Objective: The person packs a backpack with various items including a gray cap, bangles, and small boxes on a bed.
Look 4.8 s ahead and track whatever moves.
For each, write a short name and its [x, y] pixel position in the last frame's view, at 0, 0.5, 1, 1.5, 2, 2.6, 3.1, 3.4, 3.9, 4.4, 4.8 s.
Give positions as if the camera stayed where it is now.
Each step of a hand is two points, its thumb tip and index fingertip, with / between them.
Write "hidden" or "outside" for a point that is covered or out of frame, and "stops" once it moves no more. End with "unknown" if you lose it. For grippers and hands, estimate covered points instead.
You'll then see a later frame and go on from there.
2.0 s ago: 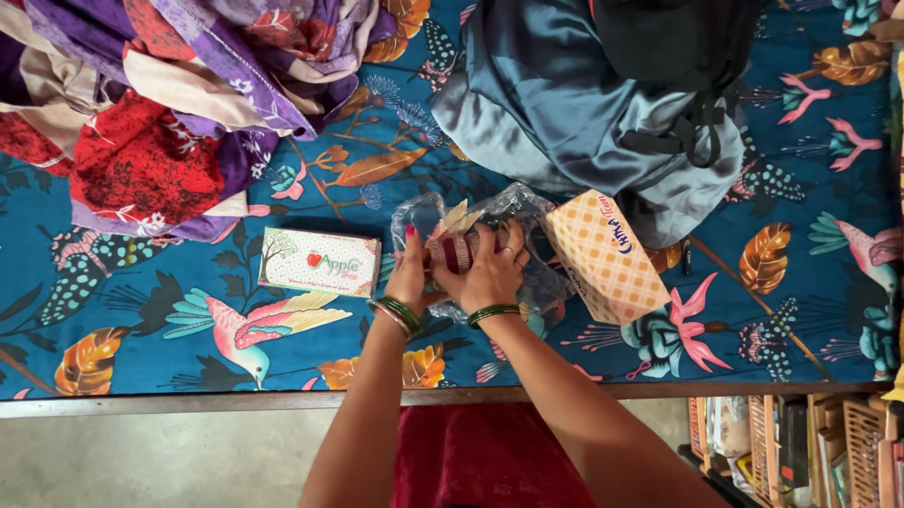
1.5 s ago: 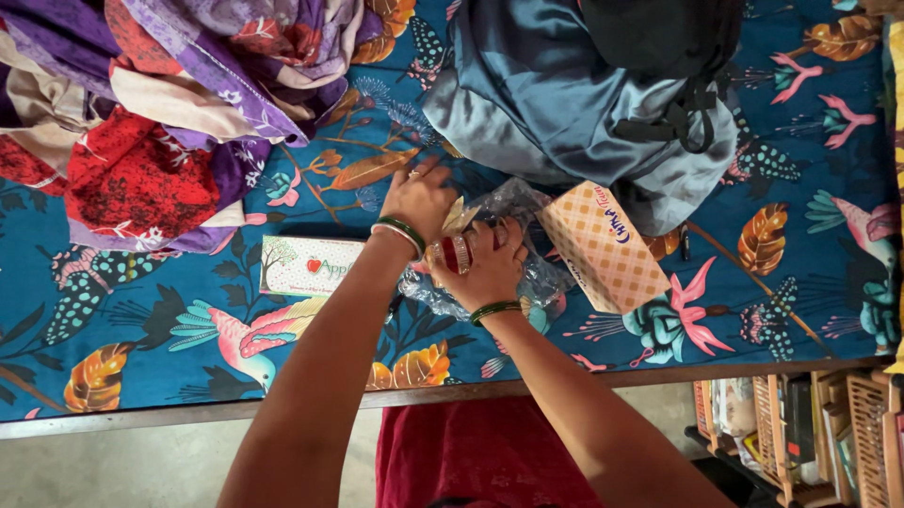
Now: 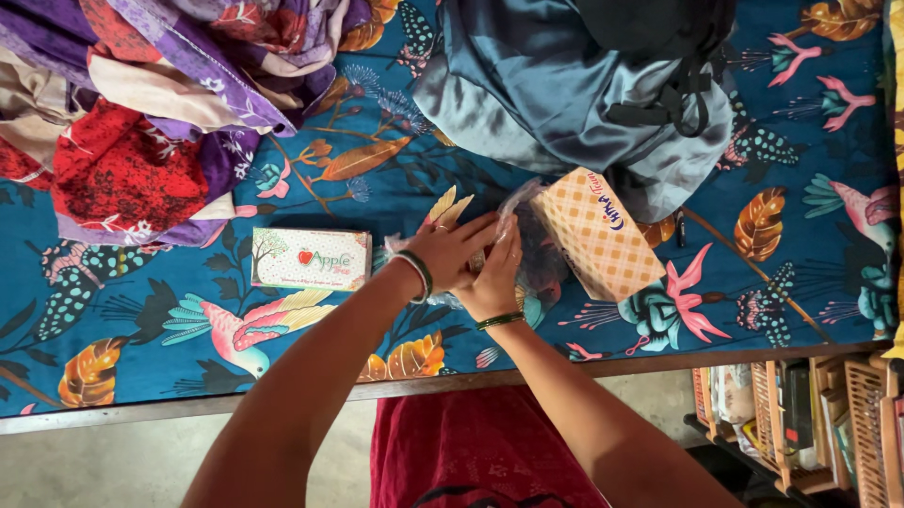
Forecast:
stack of maroon and gold bangles: [476, 260] [480, 258] [490, 258] [488, 259] [489, 255] [486, 253] [487, 242] [479, 245] [464, 251] [449, 257] [455, 273]
clear plastic wrap: [508, 251] [513, 247] [514, 243] [509, 243] [490, 245] [473, 253] [470, 245] [405, 256] [402, 262] [452, 257] [476, 270]
left hand: [470, 282]/[501, 222] [477, 285]/[503, 219] [487, 281]/[498, 226] [491, 274]/[501, 231] [497, 269]/[499, 235] [490, 271]/[501, 234] [493, 255]/[480, 201] [492, 262]/[495, 208] [510, 288]/[490, 225] [446, 269]/[420, 232] [450, 301]/[440, 255]
right hand: [441, 268]/[509, 219] [445, 282]/[512, 215] [466, 288]/[517, 207] [474, 286]/[521, 212] [512, 235]/[505, 221] [506, 255]/[488, 215] [493, 263]/[469, 195] [485, 268]/[466, 221] [470, 273]/[457, 247] [456, 279]/[444, 248] [464, 305]/[451, 279]

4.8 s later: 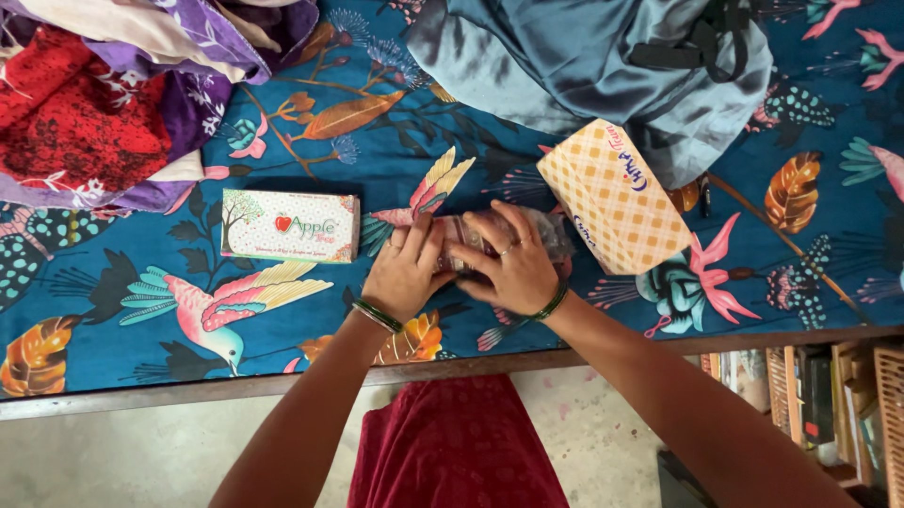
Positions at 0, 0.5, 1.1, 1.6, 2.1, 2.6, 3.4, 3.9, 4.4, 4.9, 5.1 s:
stack of maroon and gold bangles: [458, 243] [469, 263] [461, 274] [467, 271] [463, 268] [458, 267] [458, 267] [459, 261] [453, 264] [498, 280] [532, 294]
clear plastic wrap: [480, 240] [490, 262] [490, 274] [479, 269] [469, 267] [462, 268] [462, 267] [459, 261] [453, 264] [498, 280] [532, 294]
left hand: [451, 275]/[441, 223] [448, 284]/[450, 258] [456, 284]/[425, 275] [457, 280]/[432, 262] [456, 275]/[427, 265] [454, 277]/[411, 250] [452, 277]/[406, 247] [451, 275]/[409, 243] [447, 268]/[413, 243] [500, 266]/[464, 223] [539, 266]/[513, 224]
right hand: [466, 279]/[452, 248] [488, 287]/[479, 262] [492, 308]/[484, 296] [513, 269]/[529, 247] [503, 273]/[508, 262] [493, 264]/[487, 262] [506, 257]/[517, 247] [481, 269]/[489, 252] [470, 256]/[487, 232] [541, 273]/[520, 263] [561, 295]/[557, 278]

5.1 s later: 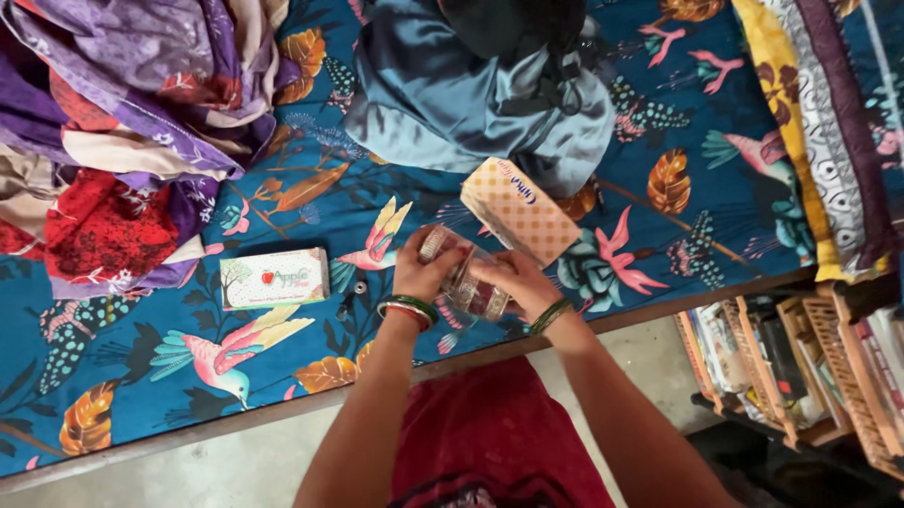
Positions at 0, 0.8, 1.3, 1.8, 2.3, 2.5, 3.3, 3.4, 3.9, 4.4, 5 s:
stack of maroon and gold bangles: [465, 272] [596, 201] [607, 178] [567, 187] [529, 207] [523, 204] [488, 206] [485, 207] hidden hidden hidden
clear plastic wrap: [465, 272] [596, 201] [607, 178] [567, 187] [529, 207] [523, 204] [488, 206] [485, 207] hidden hidden hidden
orange checkered cardboard box: [520, 212] [515, 217] [498, 189] [491, 224] [506, 218] [504, 215] [472, 222] [470, 223] [486, 214] [455, 225] [449, 230]
left hand: [463, 250]/[442, 227] [532, 140]/[519, 148] [555, 188]/[495, 143] [483, 233]/[453, 208] [499, 226]/[479, 197] [492, 222]/[474, 193] [450, 231]/[432, 208] [453, 228]/[433, 206] [497, 228]/[448, 218] [476, 245]/[429, 244] [475, 250]/[424, 249]
right hand: [481, 266]/[484, 258] [614, 191]/[567, 171] [625, 165]/[583, 168] [579, 182]/[549, 159] [523, 216]/[524, 166] [515, 214]/[526, 164] [506, 225]/[492, 207] [500, 225]/[487, 213] [518, 214]/[520, 201] [491, 227]/[486, 210] [484, 230]/[482, 219]

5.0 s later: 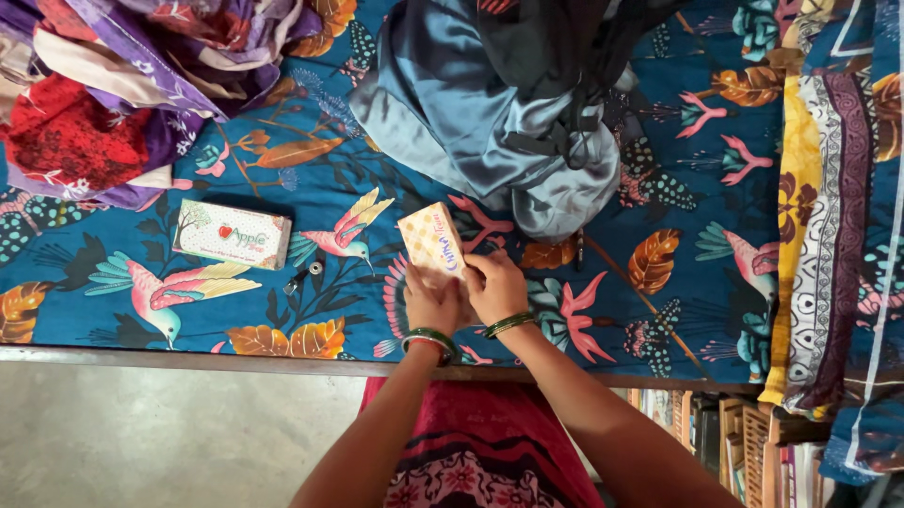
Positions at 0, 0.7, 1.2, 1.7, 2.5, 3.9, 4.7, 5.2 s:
orange checkered cardboard box: [436, 254] [441, 253] [438, 241] [440, 247] [470, 255] [424, 224] stops
white Apple Shop box: [232, 234] [232, 234] [232, 234] [232, 234] [232, 234] [444, 220] [458, 246] [458, 246]
left hand: [455, 282]/[406, 264] [461, 278]/[406, 258] [453, 261]/[436, 225] [441, 270]/[408, 251] [403, 288]/[382, 274] [414, 263]/[408, 218] [311, 263]/[300, 264] [283, 278]/[275, 264]
right hand: [467, 270]/[468, 258] [471, 268]/[469, 251] [462, 269]/[460, 236] [470, 278]/[484, 248] [484, 273]/[509, 242] [465, 270]/[481, 257] [384, 275]/[382, 266] [302, 268]/[291, 249]

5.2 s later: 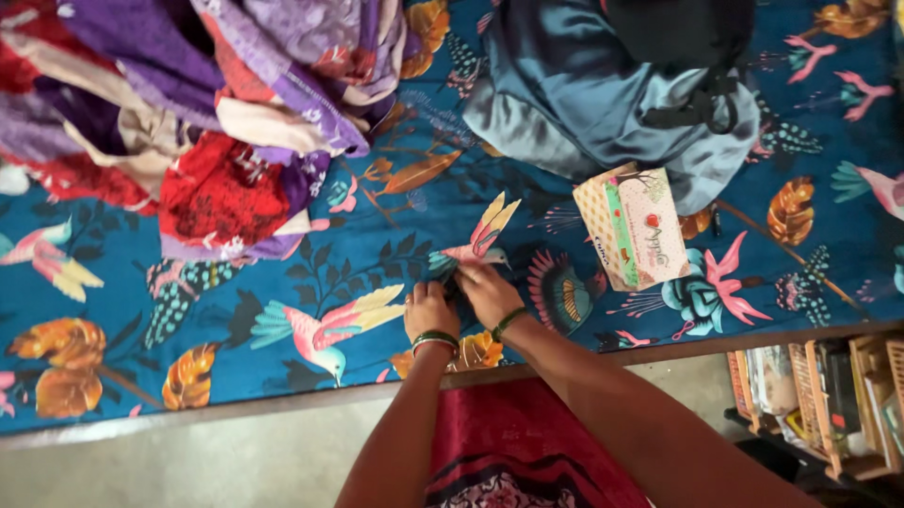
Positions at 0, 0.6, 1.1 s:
left hand: [450, 303]/[440, 292] [507, 274]/[520, 278] [755, 269]/[771, 269]
right hand: [469, 291]/[456, 275] [539, 304]/[542, 279] [858, 322]/[892, 295]

